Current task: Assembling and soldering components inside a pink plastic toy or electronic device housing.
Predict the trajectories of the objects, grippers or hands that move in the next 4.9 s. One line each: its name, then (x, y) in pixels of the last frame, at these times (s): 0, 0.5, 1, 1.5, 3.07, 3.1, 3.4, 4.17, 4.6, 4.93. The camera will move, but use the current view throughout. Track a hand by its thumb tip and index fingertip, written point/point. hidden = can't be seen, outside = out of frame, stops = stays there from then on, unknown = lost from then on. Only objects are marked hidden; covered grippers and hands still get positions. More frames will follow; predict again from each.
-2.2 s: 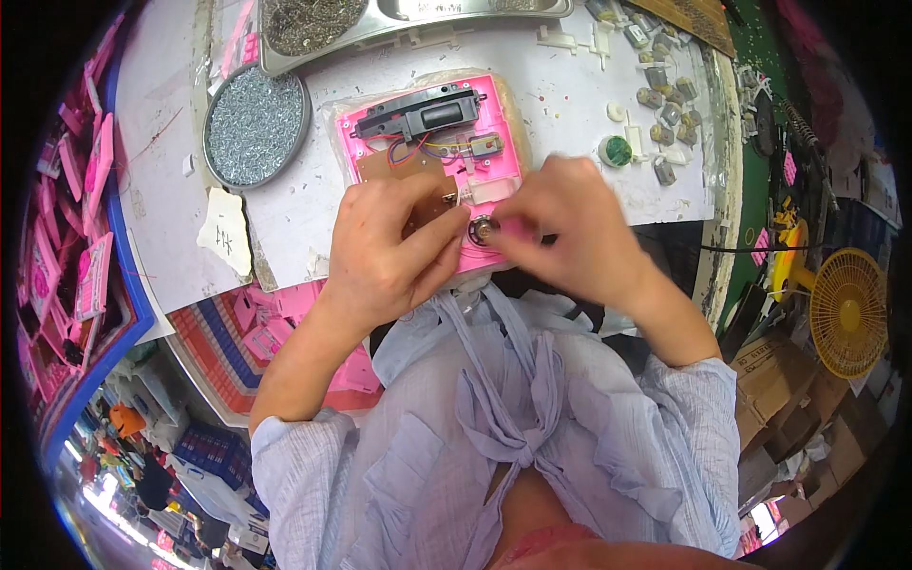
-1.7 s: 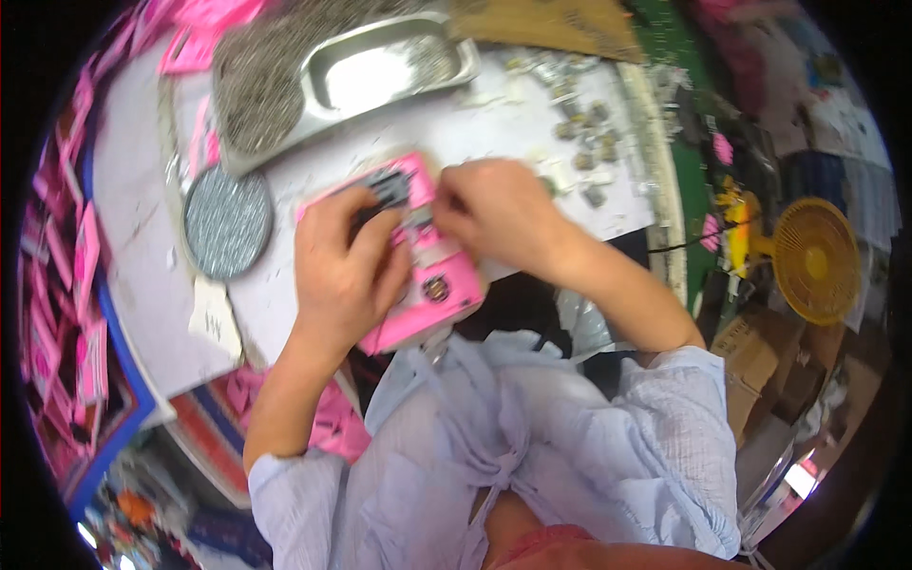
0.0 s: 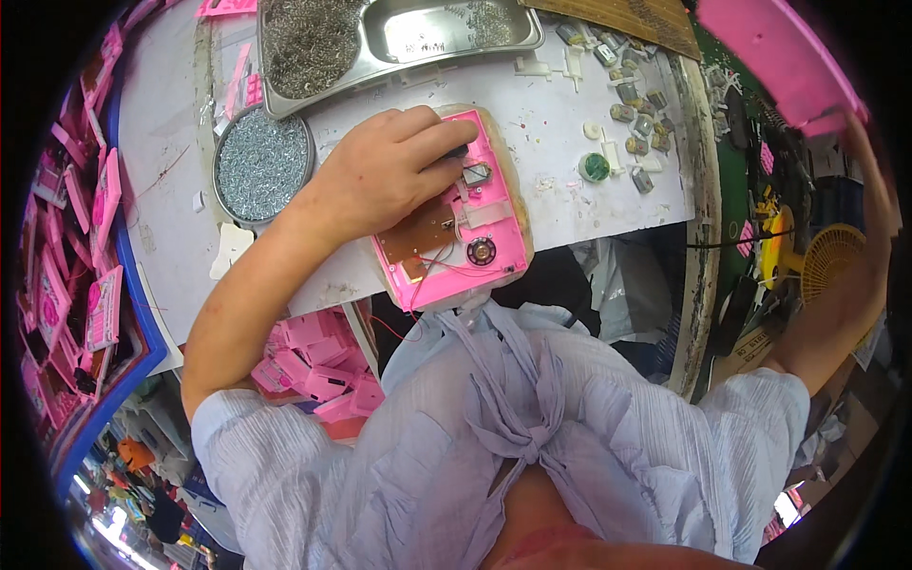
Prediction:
pink plastic back cover: (781, 60) (443, 102) (267, 172) (299, 184) (572, 152) (573, 152) (616, 133) (591, 153) (598, 159) (537, 157)
left hand: (437, 183)/(441, 169) (355, 152)/(343, 90) (219, 253)/(200, 216) (255, 257)/(246, 220) (474, 162)/(468, 161) (473, 161)/(467, 159) (469, 176)/(483, 161) (459, 195)/(486, 174) (453, 196)/(485, 172) (431, 233)/(387, 110)
right hand: (855, 148)/(850, 117) (644, 55)/(593, 13) (480, 181)/(489, 161) (490, 196)/(487, 153) (651, 178)/(599, 134) (652, 179)/(600, 135) (676, 184)/(624, 138) (671, 190)/(613, 140) (680, 199)/(624, 147) (630, 189)/(579, 141)

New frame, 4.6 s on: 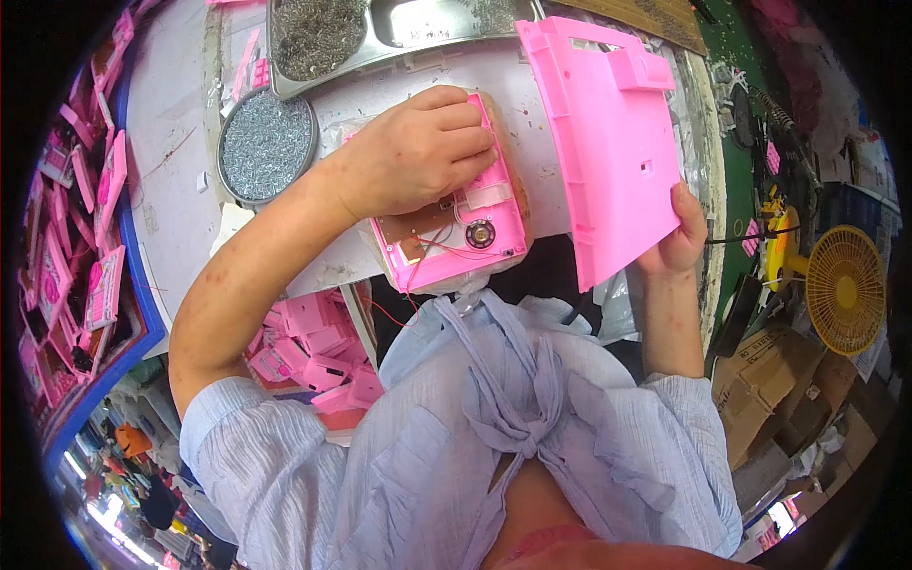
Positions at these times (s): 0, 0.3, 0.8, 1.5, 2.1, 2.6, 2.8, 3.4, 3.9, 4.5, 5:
pink plastic back cover: (606, 148) (544, 141) (277, 138) (375, 130) (438, 190) stops
left hand: (458, 176)/(491, 154) (430, 202)/(393, 81) (205, 186)/(194, 141) (301, 159)/(272, 114) (400, 226)/(350, 167) (410, 266)/(374, 213) (411, 262)/(382, 220) (400, 266)/(364, 220) (269, 162)/(262, 151) (283, 169)/(280, 171) (371, 162)/(355, 175)
right hand: (688, 190)/(633, 137) (636, 174)/(586, 126) (491, 146)/(501, 146) (492, 161)/(484, 86) (505, 233)/(505, 158) (518, 241)/(492, 166) (516, 240)/(488, 166) (512, 237)/(475, 183) (503, 213)/(499, 188) (261, 117)/(271, 108) (464, 82)/(462, 80)

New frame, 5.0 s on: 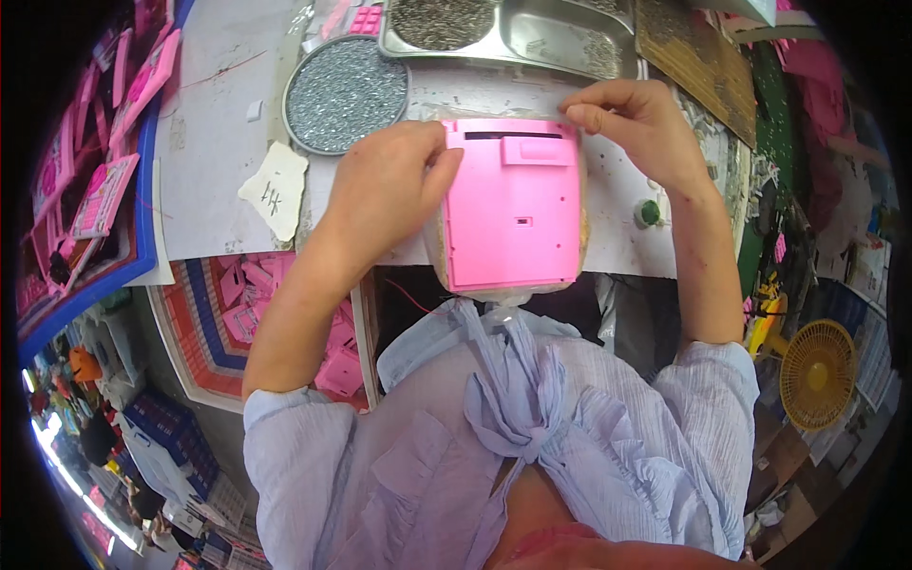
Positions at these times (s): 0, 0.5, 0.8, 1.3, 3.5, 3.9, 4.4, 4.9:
gray electric screwdriver: hidden hidden hidden hidden hidden (794, 224) (774, 284) (782, 301)
left hand: (459, 153)/(434, 159) (359, 114)/(339, 120) (343, 116)/(332, 114) (342, 101)/(333, 105) (320, 91)/(304, 100) (478, 236)/(478, 217) (551, 294)/(566, 269) (563, 291)/(571, 275)
right hand: (571, 112)/(565, 108) (558, 129)/(562, 116) (384, 78)/(386, 70) (337, 48)/(347, 39) outside (780, 261)/(782, 144) (781, 360)/(796, 313) (773, 376)/(787, 329)

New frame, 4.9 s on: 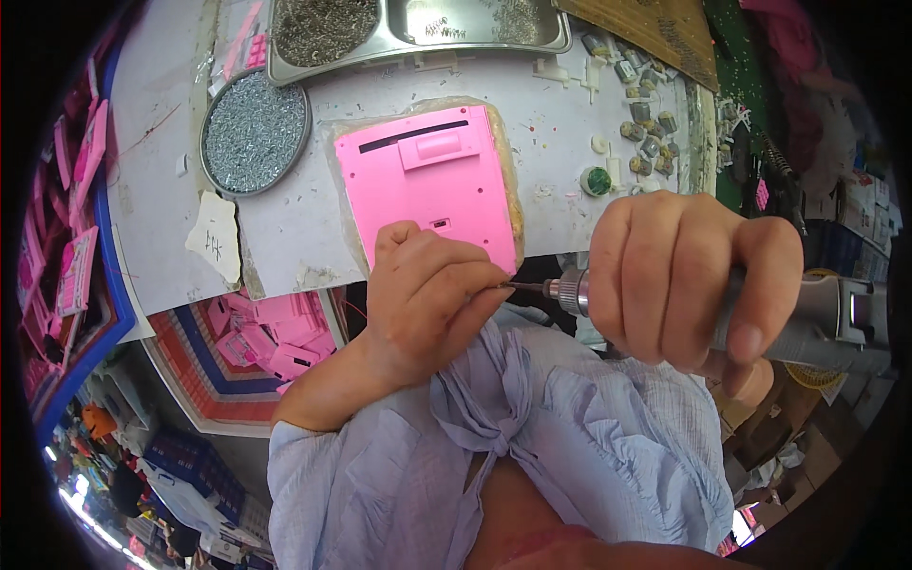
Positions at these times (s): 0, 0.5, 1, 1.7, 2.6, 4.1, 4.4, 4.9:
gray electric screwdriver: (741, 311) (731, 396) (683, 353) (638, 372) (669, 211) (479, 258) (263, 80) (357, 28)
left hand: (498, 291)/(496, 277) (492, 300)/(493, 293) (437, 234)/(420, 235) (439, 238)/(426, 244) (440, 245)/(429, 250) (412, 239)/(413, 224) (268, 147)/(253, 135) (265, 145)/(259, 147)
right hand: (727, 408)/(745, 356) (688, 474)/(697, 411) (586, 369)/(590, 323) (520, 351)/(546, 319) (553, 237)/(588, 190) (464, 406)/(434, 286) (258, 155)/(264, 88) (268, 143)/(309, 108)

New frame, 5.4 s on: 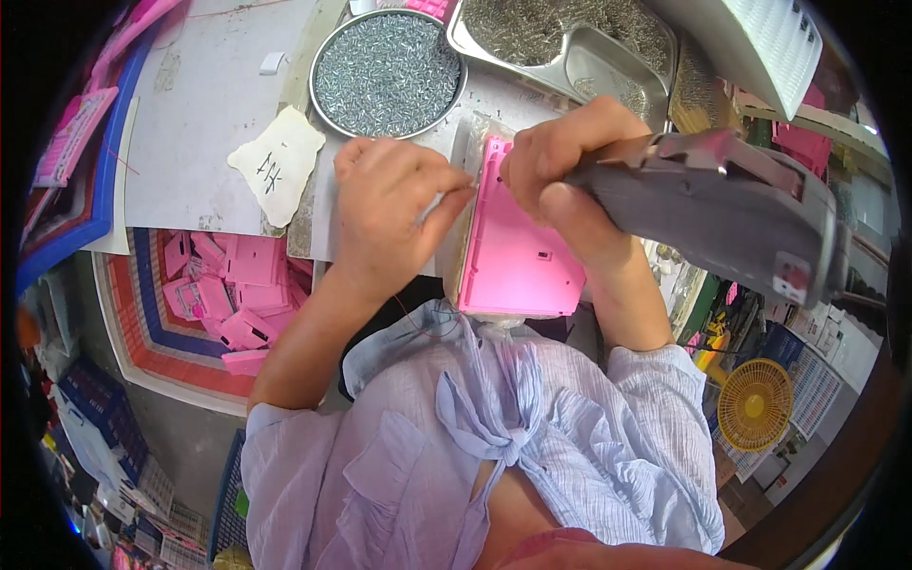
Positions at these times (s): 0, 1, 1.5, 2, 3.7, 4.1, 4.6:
gray electric screwdriver: (691, 199) (650, 418) (623, 442) (618, 361) (646, 428) (759, 280) (756, 301)
left hand: (464, 194)/(458, 184) (456, 253)/(447, 240) (466, 251)/(456, 251) (415, 264)/(396, 279) (453, 258)/(503, 235) (523, 267)/(548, 246) (520, 266)/(542, 245)
right hand: (549, 195)/(565, 161) (636, 404)/(617, 306) (632, 434)/(616, 336) (569, 350)/(559, 283) (550, 401)/(555, 371) (704, 243)/(712, 221) (692, 264)/(693, 242)

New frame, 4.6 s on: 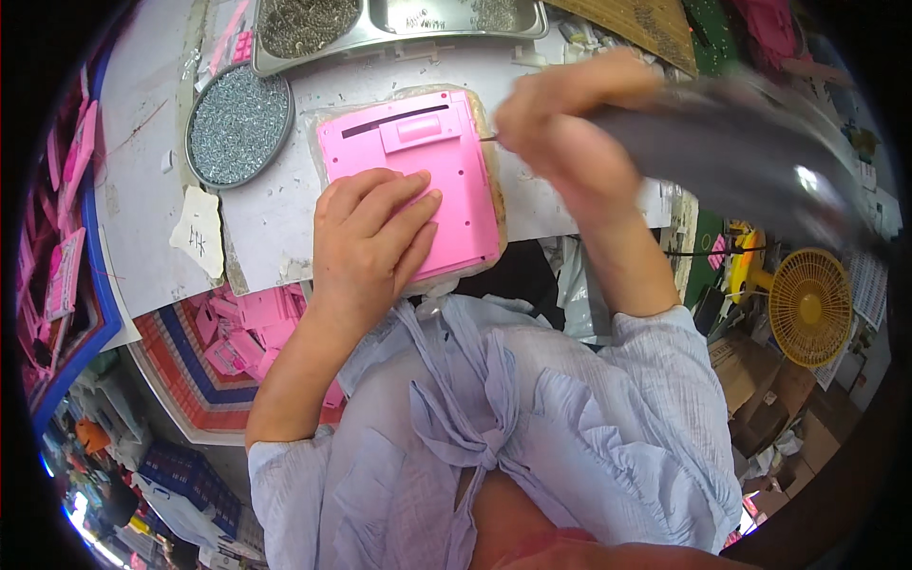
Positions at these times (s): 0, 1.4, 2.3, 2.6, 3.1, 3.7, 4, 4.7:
pink toy housing with circuit board, motor and speaker: (413, 185) (258, 359) hidden hidden hidden hidden hidden hidden
pink plastic back cover: (413, 182) (257, 356) hidden hidden hidden hidden hidden hidden
gray electric screwdriver: (698, 142) outside outside outside outside outside outside hidden
pink toy housing with circuit board and loose wires: hidden hidden hidden hidden (407, 183) hidden (139, 175) (407, 193)
left hand: (424, 230)/(432, 200) (243, 376)/(238, 382) unknown
right hand: (541, 134)/(549, 107) outside outside (512, 34)/(423, 47) (463, 156)/(445, 108) unknown

